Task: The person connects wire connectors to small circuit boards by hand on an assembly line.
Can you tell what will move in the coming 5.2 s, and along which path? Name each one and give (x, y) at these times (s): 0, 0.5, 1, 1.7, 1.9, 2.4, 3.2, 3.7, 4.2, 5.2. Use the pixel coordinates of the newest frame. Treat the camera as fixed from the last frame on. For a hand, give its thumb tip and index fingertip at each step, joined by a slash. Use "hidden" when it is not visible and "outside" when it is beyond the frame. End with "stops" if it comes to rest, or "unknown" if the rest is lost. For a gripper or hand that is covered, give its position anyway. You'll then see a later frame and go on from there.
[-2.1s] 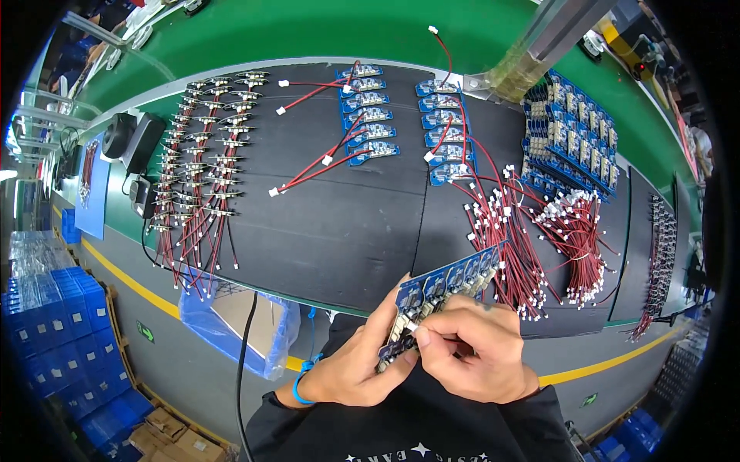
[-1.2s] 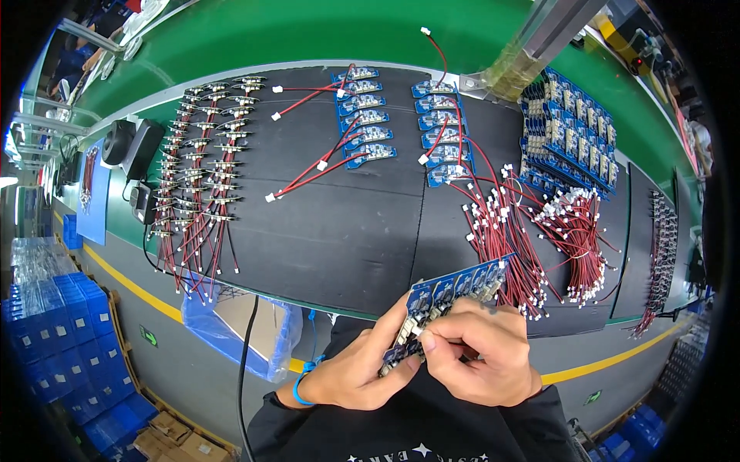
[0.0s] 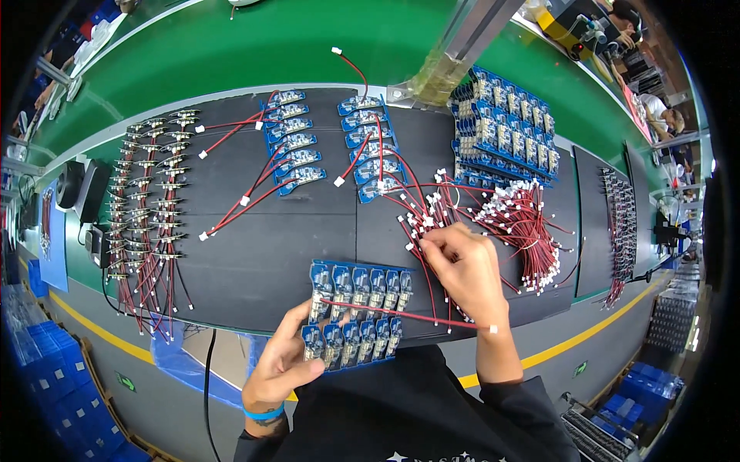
blue circuit board panel: (356, 315) (355, 311) (349, 300) (361, 309) (362, 314) (369, 322) (379, 326) (365, 313) (360, 313) (354, 309)
red wire with white connectors: (409, 315) (406, 300) (415, 303) (452, 320) (452, 326) (461, 325) (476, 320) (450, 317) (444, 318) (441, 311)
red wire with white connectors: hidden (423, 249) (415, 280) (418, 309) (425, 313) (444, 328) (450, 329) (446, 322) (441, 325) (440, 323)
red wire with white connectors: hidden hidden hidden hidden hidden hidden hidden hidden (454, 228) (423, 304)
left hand: (326, 367)/(324, 297) (328, 365)/(303, 297) (319, 321)/(317, 291) (346, 349)/(348, 308) (348, 354)/(347, 312) (368, 365)/(363, 321) (381, 366)/(373, 329) (352, 358)/(348, 315) (339, 354)/(327, 309) (340, 353)/(331, 304)
right hand: (430, 245)/(434, 240) (411, 248)/(421, 240) (397, 278)/(398, 264) (390, 305)/(395, 295) (392, 311)/(397, 302) (397, 300)/(408, 311) (407, 318)/(409, 314) (452, 215)/(452, 209) (455, 217)/(457, 210) (396, 312)/(394, 296)

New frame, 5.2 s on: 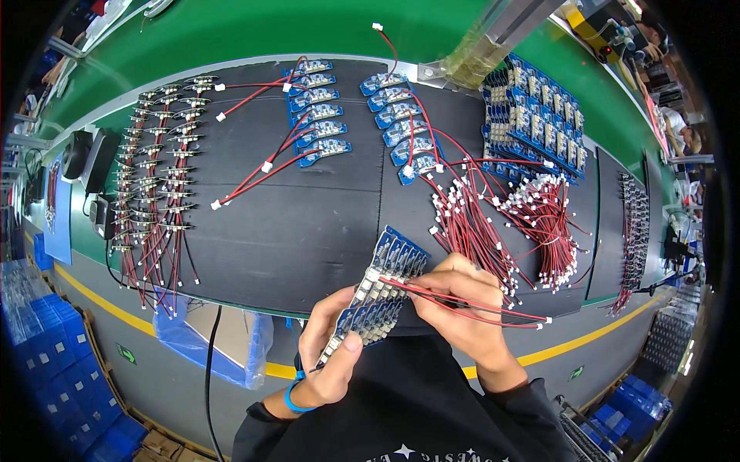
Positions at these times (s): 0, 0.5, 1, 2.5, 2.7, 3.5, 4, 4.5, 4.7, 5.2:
blue circuit board panel: (373, 293) (377, 302) (379, 302) (372, 303) (380, 314) (343, 286) (357, 286) (382, 308) (393, 312) (389, 311)
red wire with white connectors: (465, 301) (477, 323) (474, 316) (467, 315) (471, 326) (424, 290) (448, 297) (475, 303) (483, 306) (483, 305)
red wire with white connectors: (462, 314) (465, 336) (468, 323) (464, 326) (469, 335) hidden hidden hidden hidden hidden
red wire with white connectors: (445, 292) (445, 300) (450, 300) (456, 307) (456, 313) (430, 286) hidden hidden hidden hidden
red wire with white connectors: hidden hidden hidden hidden hidden (452, 252) (435, 309) (475, 321) (489, 311) (484, 302)
left hand: (356, 340)/(348, 286) (369, 349)/(358, 292) (360, 348)/(359, 294) (354, 348)/(350, 295) (369, 352)/(369, 304) (301, 330)/(302, 285) (336, 339)/(331, 285) (381, 357)/(373, 302) (395, 361)/(386, 305) (388, 361)/(379, 304)
right hand: (416, 298)/(416, 282) (430, 301)/(422, 285) (415, 301)/(415, 291) (425, 301)/(429, 289) (419, 313)/(422, 300) (441, 246)/(447, 241) (413, 276)/(419, 272) (423, 292)/(428, 288) (428, 291)/(433, 290) (425, 296)/(434, 294)

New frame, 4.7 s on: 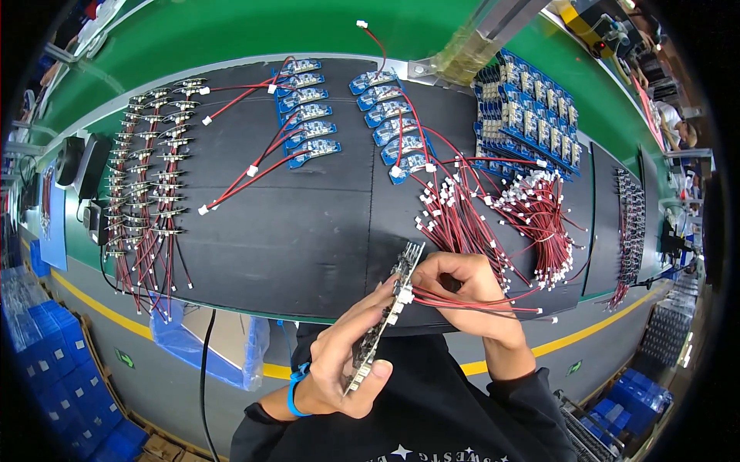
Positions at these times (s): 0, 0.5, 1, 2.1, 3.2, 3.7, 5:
blue circuit board panel: (385, 314) (382, 313) (384, 312) (373, 305) (374, 302) (375, 302) (322, 276)
red wire with white connectors: (476, 307) (477, 306) (479, 310) (468, 312) (464, 308) (458, 299) (387, 266)
red wire with white connectors: (483, 311) (478, 302) (472, 306) (470, 309) (467, 303) (471, 293) (435, 255)
left hand: (388, 363)/(378, 307) (382, 364)/(371, 306) (382, 368)/(368, 311) (353, 367)/(333, 305) (388, 377)/(355, 293) (385, 351)/(361, 289) (303, 324)/(285, 261)
right hand: (422, 291)/(426, 290) (418, 296)/(427, 294) (418, 296)/(432, 296) (417, 298)/(423, 291) (412, 288)/(424, 290) (410, 285)/(416, 286) (446, 210)/(453, 192)

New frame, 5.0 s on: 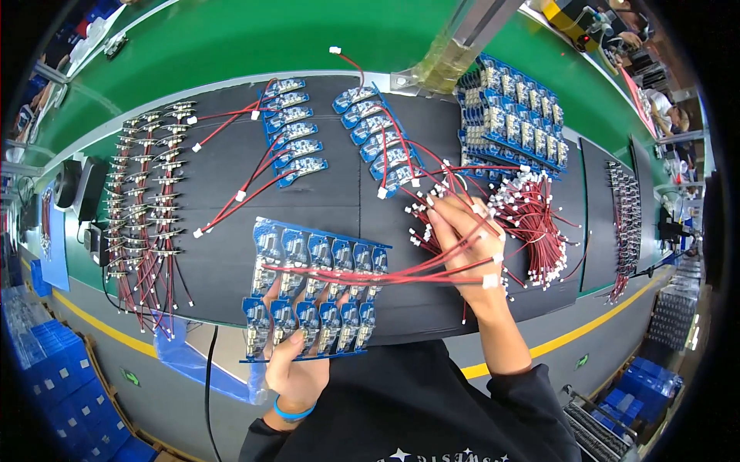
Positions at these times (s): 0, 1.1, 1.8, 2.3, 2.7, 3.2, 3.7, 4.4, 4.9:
blue circuit board panel: (314, 291) (332, 301) (341, 308) (343, 308) (345, 308) (350, 316) (336, 301) (337, 300) (281, 302)
red wire with white connectors: (376, 278) (427, 325) (439, 319) (436, 319) (440, 316) (447, 321) (422, 304) (425, 310) (348, 328)
red wire with white connectors: (444, 219) (437, 264) (430, 277) (430, 279) (430, 280) (428, 282) (413, 261) (408, 258) (372, 285)
left hand: (298, 338)/(279, 278) (321, 356)/(306, 289) (339, 356)/(320, 302) (340, 355)/(324, 303) (340, 354)/(324, 301) (351, 364)/(330, 303) (332, 348)/(321, 291) (339, 352)/(320, 287) (263, 356)/(235, 292)
right hand: (432, 219)/(437, 202) (403, 300)/(402, 283) (399, 303)/(403, 294) (398, 300)/(406, 297) (398, 300)/(409, 295) (395, 306)/(404, 298) (383, 292)/(389, 291) (378, 293)/(388, 289) (453, 238)/(457, 229)

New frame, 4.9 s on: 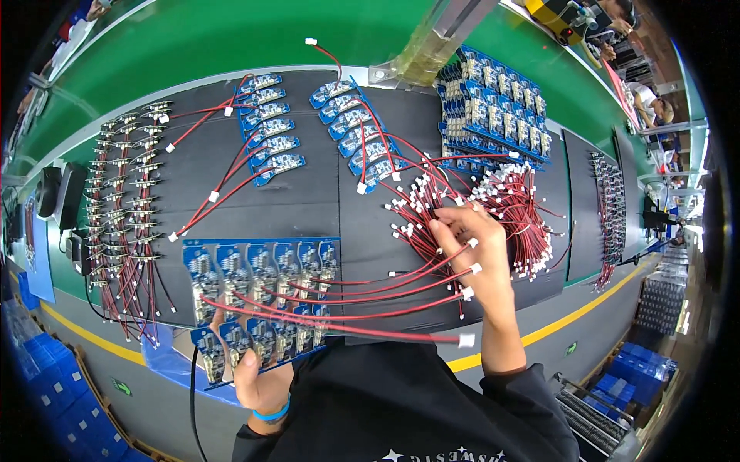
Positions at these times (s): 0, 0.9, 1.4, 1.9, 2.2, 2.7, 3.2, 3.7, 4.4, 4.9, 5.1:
blue circuit board panel: (264, 303) (276, 289) (300, 301) (314, 304) (317, 304) (309, 297) (322, 306) (316, 303) (309, 300) (301, 287) (306, 284)
red wire with white connectors: (333, 327) (332, 272) (383, 309) (407, 313) (407, 306) (394, 293) (412, 303) (401, 298) (388, 286) (383, 258) (387, 254)
red wire with white connectors: (445, 222) (511, 264) (414, 285) (407, 281) (402, 275) (398, 272) (397, 277) (395, 272) hidden hidden hidden
red wire with white connectors: hidden hidden hidden hidden hidden hidden hidden hidden (459, 262) (459, 267) (463, 334)
left hand: (249, 360)/(216, 295) (251, 340)/(252, 297) (284, 358)/(264, 294) (310, 358)/(293, 298) (314, 355)/(295, 294) (307, 348)/(285, 289) (323, 357)/(299, 303) (323, 363)/(299, 295) (316, 340)/(280, 289) (312, 342)/(269, 304) (317, 343)/(276, 293)
right hand: (437, 232)/(442, 222) (504, 277)/(518, 272) (383, 285)/(383, 277) (382, 289)/(379, 276) (375, 288)/(370, 277) (375, 285)/(372, 277) (372, 287)/(370, 279) (369, 280)/(368, 280) (448, 266)/(450, 257) (456, 270)/(462, 264) (448, 330)/(447, 319)

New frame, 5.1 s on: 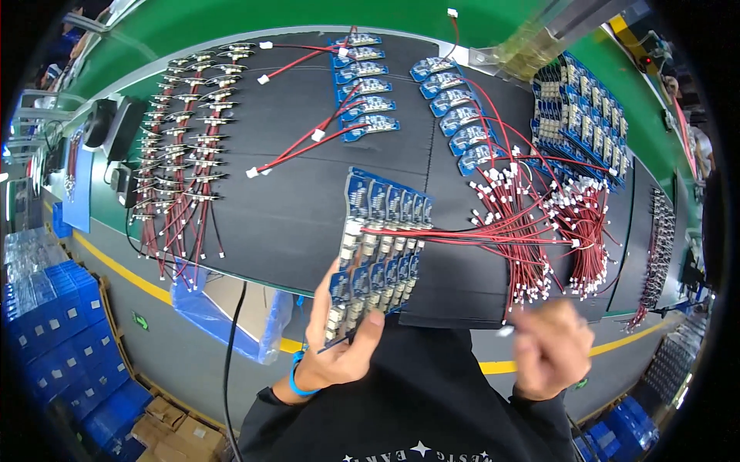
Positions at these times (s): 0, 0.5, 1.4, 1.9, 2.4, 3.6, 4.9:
blue circuit board panel: (379, 252) (392, 258) (409, 265) (413, 270) (398, 254) (408, 243) (413, 247)
red wire with white connectors: (468, 238) (486, 240) (499, 241) (473, 248) (478, 249) (487, 214) (493, 214)
red wire with white connectors: (526, 335) (426, 341) (445, 337) (437, 335) (450, 322) (471, 296) (474, 291)
red wire with white connectors: hidden hidden hidden hidden (518, 264) (447, 300) (454, 303)
left hand: (375, 316)/(345, 256) (391, 328)/(372, 266) (415, 334)/(384, 268) (398, 323)/(394, 257) (383, 314)/(336, 255) (412, 315)/(386, 252) (411, 318)/(390, 253)
right hand: (511, 328)/(517, 315) (404, 339)/(398, 321) (413, 346)/(420, 335) (461, 312)/(463, 296) (499, 266)/(502, 257) (428, 307)/(427, 287) (433, 311)/(428, 305)

